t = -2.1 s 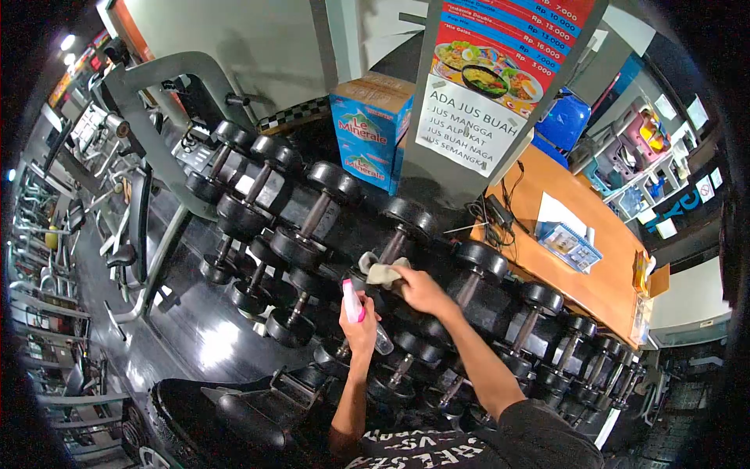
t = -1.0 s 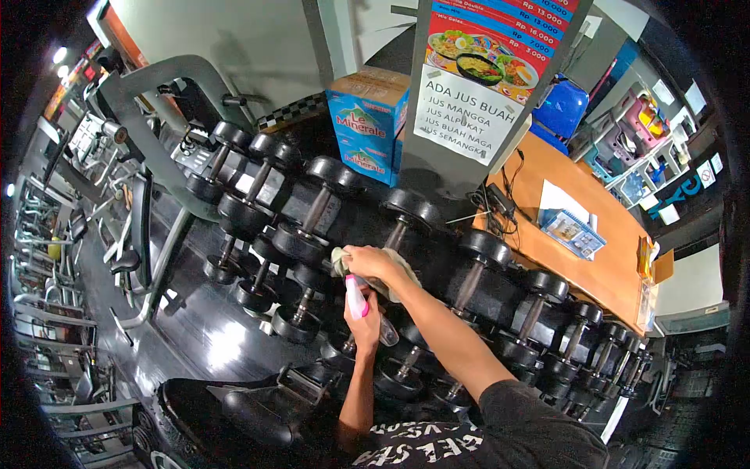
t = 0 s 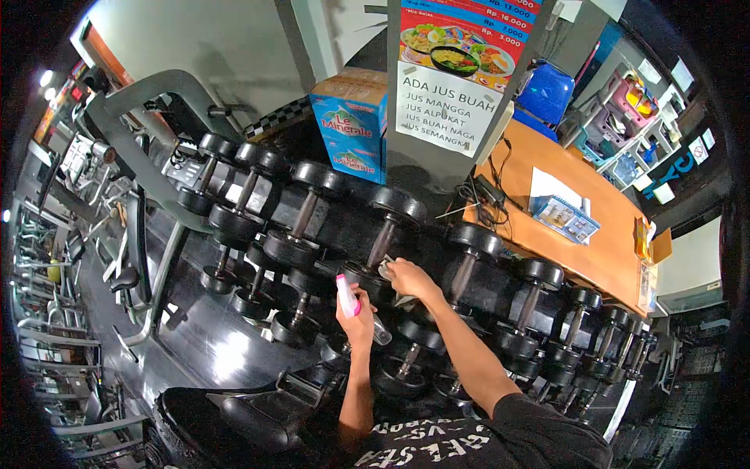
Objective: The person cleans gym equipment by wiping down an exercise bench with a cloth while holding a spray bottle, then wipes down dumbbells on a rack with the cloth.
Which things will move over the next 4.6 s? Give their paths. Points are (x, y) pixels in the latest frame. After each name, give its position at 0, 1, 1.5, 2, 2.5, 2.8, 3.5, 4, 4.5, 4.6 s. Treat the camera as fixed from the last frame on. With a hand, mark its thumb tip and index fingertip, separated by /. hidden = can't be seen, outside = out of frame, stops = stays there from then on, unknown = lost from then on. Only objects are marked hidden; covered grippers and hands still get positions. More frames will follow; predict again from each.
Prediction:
clear spray bottle with pink nozzle: (356, 307) (354, 309) (356, 311) (376, 406) (363, 449) (364, 450) (384, 415) (371, 366) stops
gray-green cleaning cloth: (390, 273) (352, 263) (421, 292) (438, 373) (436, 412) (447, 431) (465, 416) (443, 373) (426, 342) (411, 332)
left hand: (363, 290)/(356, 280) (365, 294)/(350, 276) (364, 290)/(356, 283) (388, 392)/(382, 384) (378, 441)/(372, 433) (378, 443)/(373, 434) (395, 400)/(386, 392) (382, 348)/(373, 341) (379, 344)/(371, 341) (382, 351)/(377, 348)
right hand: (387, 269)/(392, 268) (360, 269)/(363, 255) (436, 293)/(434, 278) (438, 384)/(441, 355) (441, 423)/(437, 404) (441, 444)/(456, 411) (497, 393)/(473, 379) (453, 363)/(447, 341) (451, 315)/(421, 310) (428, 306)/(415, 293)

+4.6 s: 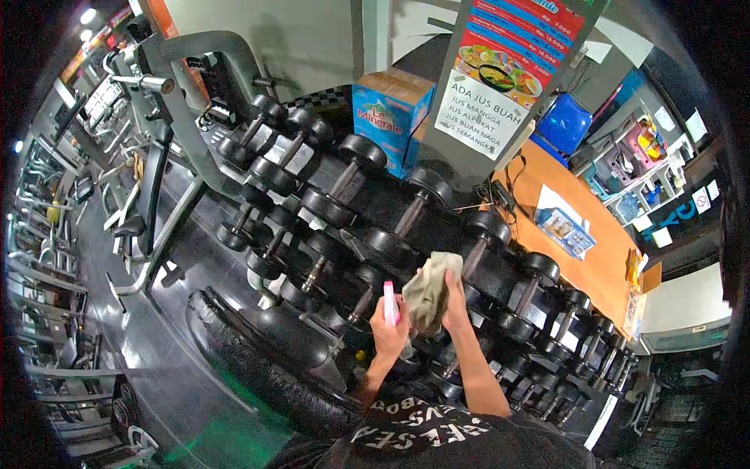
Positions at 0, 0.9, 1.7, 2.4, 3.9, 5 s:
clear spray bottle with pink nozzle: (393, 313) (384, 316) (386, 320) (383, 319) (378, 315) (365, 319)
gray-green cleaning cloth: (430, 291) (380, 240) (401, 261) (395, 285) (390, 233) (385, 276)
left hand: (406, 299)/(401, 298) (395, 301)/(389, 295) (398, 308)/(394, 301) (396, 306)/(390, 298) (388, 299)/(380, 292) (374, 300)/(362, 296)
right hand: (449, 267)/(437, 258) (370, 253)/(371, 243) (403, 274)/(396, 258) (418, 259)/(410, 257) (389, 250)/(374, 235) (399, 275)/(395, 267)

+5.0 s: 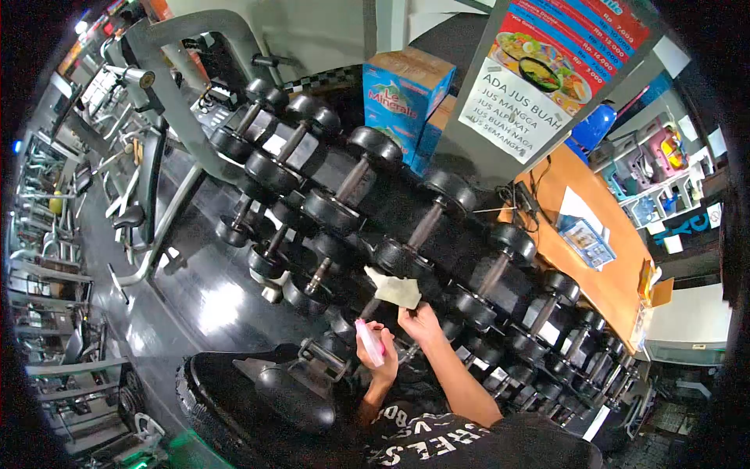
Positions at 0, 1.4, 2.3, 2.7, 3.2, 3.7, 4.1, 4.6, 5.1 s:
clear spray bottle with pink nozzle: (374, 346) (369, 346) (368, 345) (378, 350) (388, 349) (396, 328) (386, 327) (374, 328) (377, 328)
gray-green cleaning cloth: (396, 290) (360, 297) (375, 288) (409, 315) (444, 341) (432, 337) (389, 295) (397, 300) (406, 304)
left hand: (384, 326)/(371, 320) (378, 326)/(371, 323) (377, 326)/(369, 322) (389, 331)/(381, 327) (398, 336)/(390, 330) (404, 317)/(400, 315) (394, 316)/(387, 312) (383, 316)/(374, 312) (387, 317)/(378, 310)
right hand: (412, 289)/(408, 280) (382, 287)/(365, 290) (391, 282)/(384, 277) (423, 306)/(408, 300) (469, 324)/(446, 316) (454, 324)/(436, 319) (395, 302)/(397, 287) (357, 277)/(356, 271) (402, 309)/(406, 296)

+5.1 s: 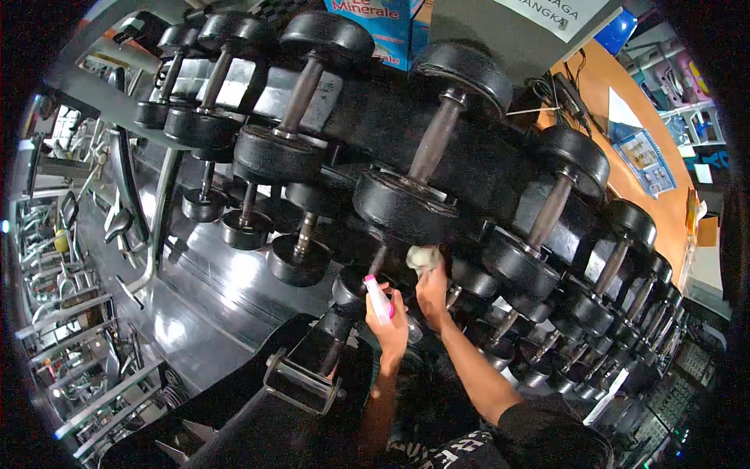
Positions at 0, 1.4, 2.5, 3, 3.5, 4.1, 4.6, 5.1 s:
right hand: (418, 265)/(423, 245) (438, 273)/(444, 260) (421, 244)/(448, 229) (424, 237)/(438, 223) (429, 235)/(437, 222) (425, 225)/(425, 213) (426, 217)/(425, 206) (433, 232)/(432, 220)

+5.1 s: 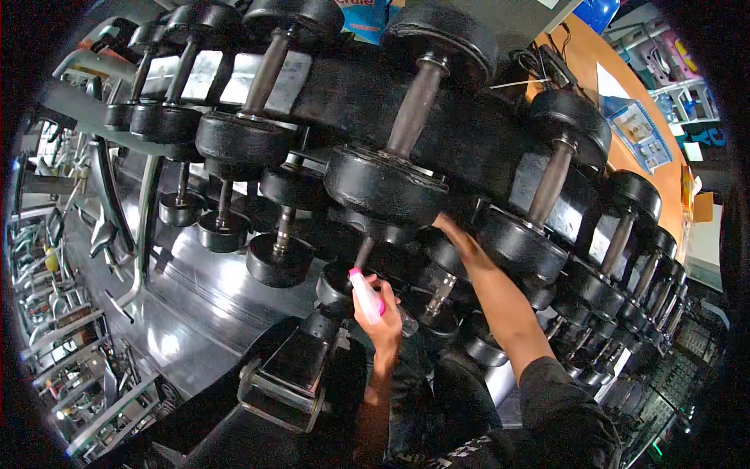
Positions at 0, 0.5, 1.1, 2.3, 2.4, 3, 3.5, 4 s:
clear spray bottle with pink nozzle: (374, 300) (376, 301) (374, 301) (378, 334) (376, 333) (358, 340) (367, 336) (378, 329)
gray-green cleaning cloth: hidden hidden hidden (400, 250) (396, 250) (332, 236) (390, 264) (417, 278)
left hand: (385, 280)/(373, 272) (387, 280)/(367, 267) (385, 280)/(374, 273) (394, 314)/(380, 304) (391, 315)/(379, 306) (371, 319)/(359, 314) (383, 322)/(373, 313) (387, 312)/(378, 307)
right hand: (421, 218)/(419, 206) (410, 199)/(411, 187) (389, 181)/(391, 168) (405, 238)/(400, 234) (401, 238)/(395, 229) (342, 230)/(339, 222) (413, 266)/(400, 254) (421, 298)/(421, 274)

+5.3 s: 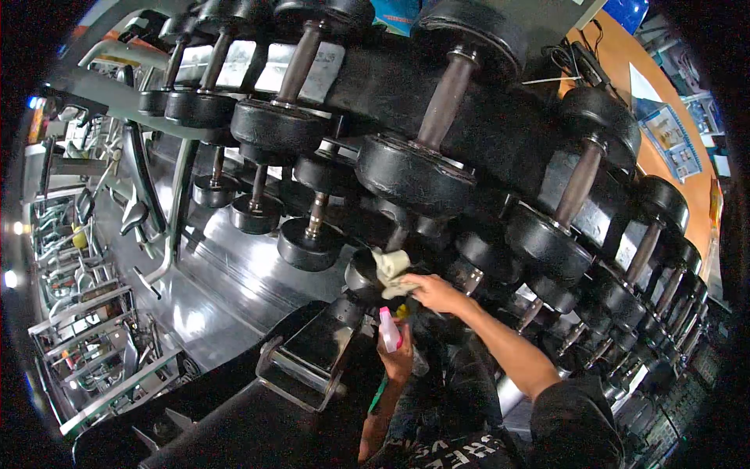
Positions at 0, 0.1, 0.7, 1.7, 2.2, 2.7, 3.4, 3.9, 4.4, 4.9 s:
clear spray bottle with pink nozzle: (393, 335) (398, 338) (406, 361) (406, 401) (392, 412) (395, 416) (366, 457) outside outside outside
gray-green cleaning cloth: (393, 272) (417, 272) (399, 291) (380, 296) (382, 271) (395, 293) (389, 376) outside outside (596, 443)
left hand: (406, 322)/(396, 315) (410, 326)/(400, 318) (419, 348)/(404, 336) (418, 389)/(411, 383) (405, 402)/(397, 396) (410, 407)/(405, 402) (384, 454)/(381, 447) outside outside outside
right hand: (414, 290)/(398, 277) (424, 281)/(412, 272) (408, 293)/(392, 278) (401, 316)/(380, 308) (346, 281)/(344, 278) (398, 322)/(394, 300) (404, 380)/(402, 352) outside outside (610, 443)/(637, 424)

